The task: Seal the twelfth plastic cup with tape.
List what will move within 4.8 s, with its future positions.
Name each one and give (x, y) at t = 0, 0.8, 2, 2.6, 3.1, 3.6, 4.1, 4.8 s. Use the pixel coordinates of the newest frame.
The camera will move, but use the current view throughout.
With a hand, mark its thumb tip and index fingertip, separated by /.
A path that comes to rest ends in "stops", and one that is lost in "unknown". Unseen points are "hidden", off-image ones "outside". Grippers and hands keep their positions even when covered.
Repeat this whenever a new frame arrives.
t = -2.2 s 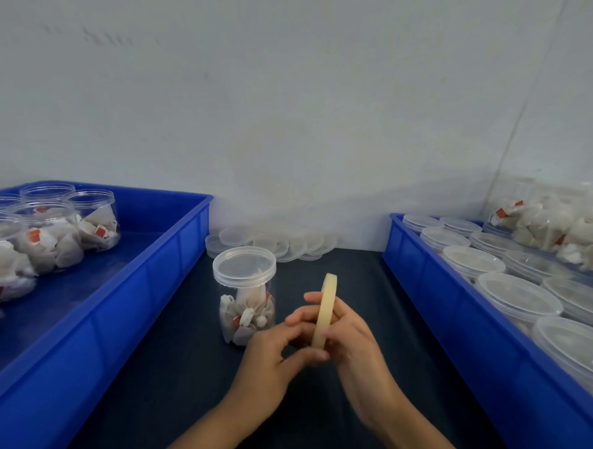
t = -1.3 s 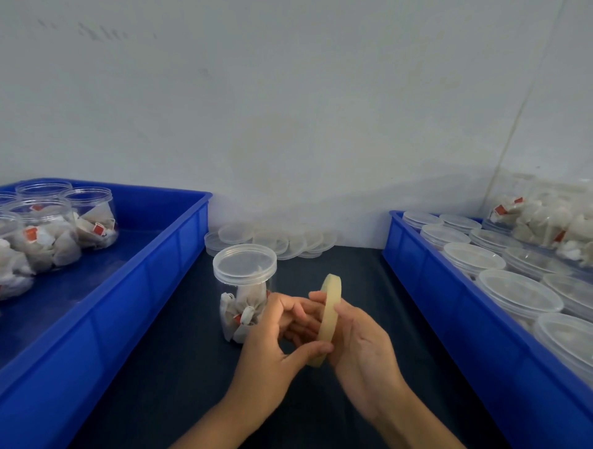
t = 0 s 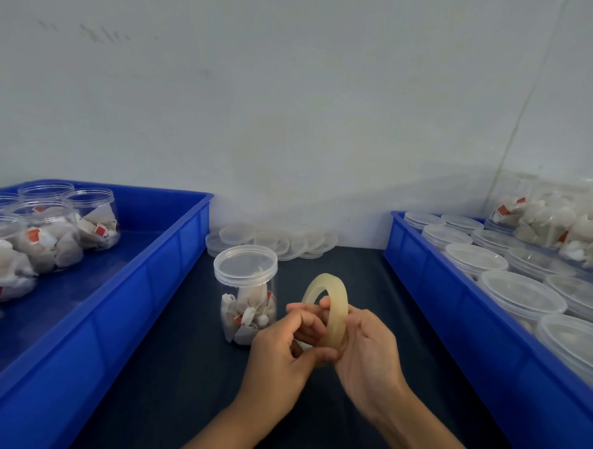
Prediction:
roll of clear yellowish tape: (324, 315) (322, 318) (321, 323) (319, 331) (322, 300) (309, 275) (312, 303) (314, 309)
clear plastic cup of tea bags with lid: (247, 296) (247, 296) (247, 296) (247, 296) (238, 292) (234, 299) (242, 301) (227, 306)
left hand: (334, 355)/(326, 338) (330, 356)/(323, 343) (291, 310)/(290, 321) (284, 303)/(284, 284) (261, 287)/(251, 259) (264, 299)/(222, 243) (262, 290)/(247, 244) (261, 282)/(261, 280)
right hand: (330, 324)/(305, 314) (329, 331)/(299, 321) (286, 359)/(283, 317) (312, 321)/(298, 314) (317, 304)/(316, 320) (279, 270)/(298, 287) (279, 267)/(298, 293) (277, 270)/(291, 296)

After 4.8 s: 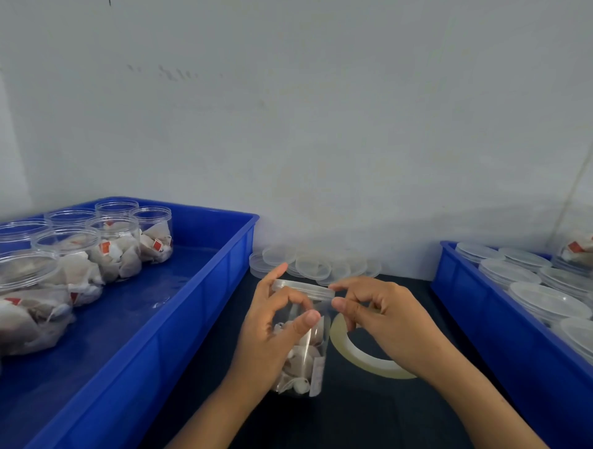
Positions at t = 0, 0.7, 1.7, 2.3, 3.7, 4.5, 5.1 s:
roll of clear yellowish tape: (371, 344) (357, 341) (343, 329) (356, 326) (335, 324) (345, 324) (352, 325)
clear plastic cup of tea bags with lid: (300, 339) (299, 342) (294, 344) (295, 344) (291, 341) (295, 354) (298, 351)
left hand: (321, 313)/(317, 309) (306, 297)/(303, 308) (305, 300)/(296, 290) (312, 303)/(301, 293) (328, 316)/(290, 296) (307, 319)/(308, 310) (300, 306)/(288, 288)
right hand: (332, 300)/(346, 328) (318, 299)/(347, 332) (315, 303)/(332, 323) (338, 316)/(347, 329) (330, 313)/(327, 282) (336, 309)/(324, 286) (336, 306)/(324, 284)

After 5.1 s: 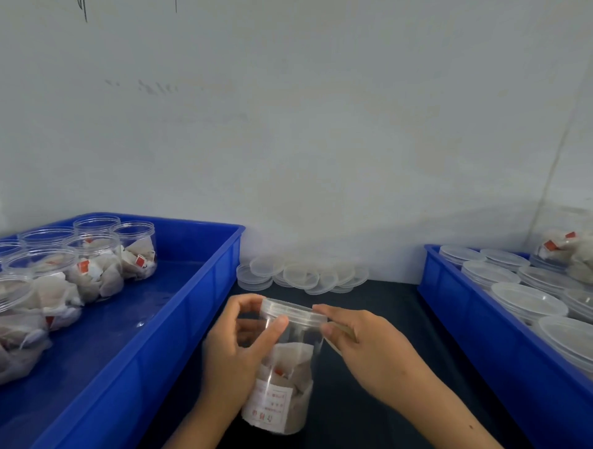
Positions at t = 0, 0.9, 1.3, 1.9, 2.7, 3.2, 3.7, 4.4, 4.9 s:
roll of clear yellowish tape: (339, 335) (337, 354) (333, 327) (335, 337) (319, 329) (322, 341) (334, 328) stops
clear plastic cup of tea bags with lid: (284, 367) (267, 357) (276, 364) (280, 371) (273, 357) (263, 358) (268, 367) (273, 375) (280, 360)
left hand: (285, 319)/(273, 301) (291, 322)/(266, 299) (292, 320)/(285, 308) (286, 324)/(286, 307) (308, 329)/(280, 300) (287, 322)/(273, 306) (286, 334)/(294, 316) (284, 346)/(289, 314) (272, 302)/(264, 269)
right hand: (322, 317)/(310, 294) (321, 323)/(304, 317) (324, 319)/(303, 288) (314, 324)/(300, 293) (316, 319)/(302, 278) (312, 332)/(313, 287) (319, 324)/(306, 292) (315, 327)/(293, 301) (313, 320)/(297, 292)

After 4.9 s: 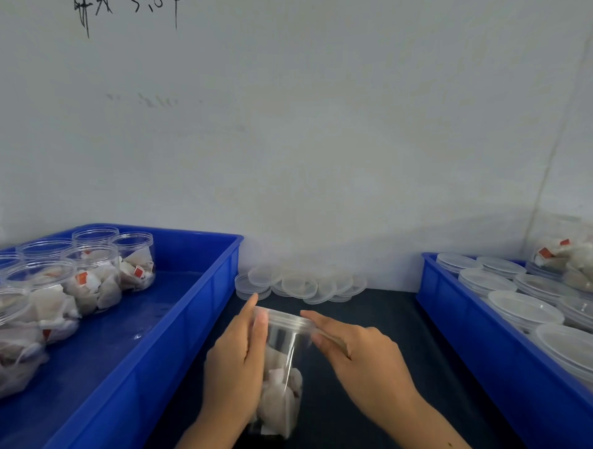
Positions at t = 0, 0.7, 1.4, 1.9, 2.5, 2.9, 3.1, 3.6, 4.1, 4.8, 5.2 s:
roll of clear yellowish tape: (334, 342) (326, 341) (330, 340) (331, 341) (320, 355) (324, 356) (326, 357) (325, 337) (330, 342) (327, 344) (325, 344)
left hand: (270, 313)/(262, 280) (289, 329)/(276, 315) (290, 350)/(270, 309) (274, 334)/(270, 313) (312, 348)/(273, 297) (298, 341)/(274, 309) (295, 342)/(276, 306) (285, 347)/(278, 310) (317, 364)/(270, 284) (308, 354)/(274, 303) (321, 366)/(277, 302)
right hand: (311, 331)/(295, 303) (305, 334)/(305, 313) (311, 334)/(305, 305) (308, 328)/(303, 298) (312, 324)/(304, 297) (307, 345)/(315, 312) (310, 337)/(314, 312) (310, 333)/(301, 306) (308, 332)/(300, 305) (309, 331)/(319, 325) (320, 340)/(335, 366)

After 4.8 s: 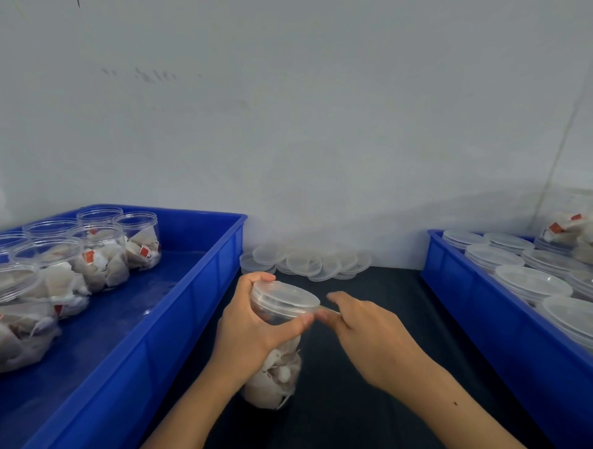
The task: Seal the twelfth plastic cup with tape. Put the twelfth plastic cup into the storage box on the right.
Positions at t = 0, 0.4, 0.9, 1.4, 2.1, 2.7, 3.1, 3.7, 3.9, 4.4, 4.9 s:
roll of clear yellowish tape: (332, 316) (329, 316) hidden hidden (346, 317) (350, 341) stops
clear plastic cup of tea bags with lid: (277, 346) (281, 348) (283, 343) (293, 342) (297, 345) (310, 343) (406, 335) hidden hidden outside outside
left hand: (313, 324)/(279, 277) (327, 335)/(281, 276) (329, 325)/(284, 286) (343, 338)/(296, 289) (337, 335)/(294, 291) (356, 316)/(306, 280) (509, 300)/(395, 247) unknown
right hand: (315, 304)/(324, 299) (325, 313)/(340, 337) (327, 309)/(339, 335) (336, 306)/(344, 336) (340, 317)/(354, 340) (343, 291)/(327, 267) (448, 268)/(427, 234) unknown

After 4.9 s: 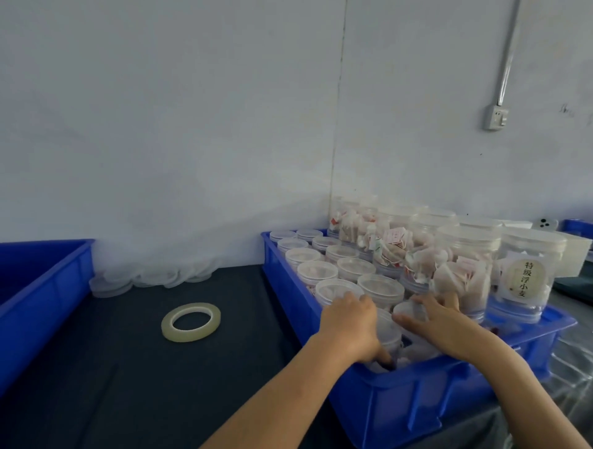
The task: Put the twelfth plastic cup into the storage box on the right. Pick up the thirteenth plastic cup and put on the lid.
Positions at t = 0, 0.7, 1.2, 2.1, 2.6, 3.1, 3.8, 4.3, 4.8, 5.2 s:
clear plastic cup of tea bags: hidden hidden outside outside outside (39, 274) (113, 314) (101, 308) (101, 310) (105, 312)
round translucent plastic lid: hidden hidden hidden hidden hidden hidden hidden (179, 271) (157, 269) (166, 278)
left hand: (394, 364)/(366, 306) (330, 317)/(312, 294) (74, 286)/(64, 294) outside outside (104, 263)/(43, 239) (151, 322)/(109, 298) (140, 317)/(100, 288) (140, 320)/(106, 288) (148, 328)/(116, 286)
right hand: (390, 319)/(410, 302) (333, 296)/(347, 293) (84, 278)/(84, 284) outside outside (107, 247)/(103, 253) (146, 269)/(149, 295) (157, 292)/(155, 283) (164, 261)/(152, 261) (170, 273)/(168, 262)

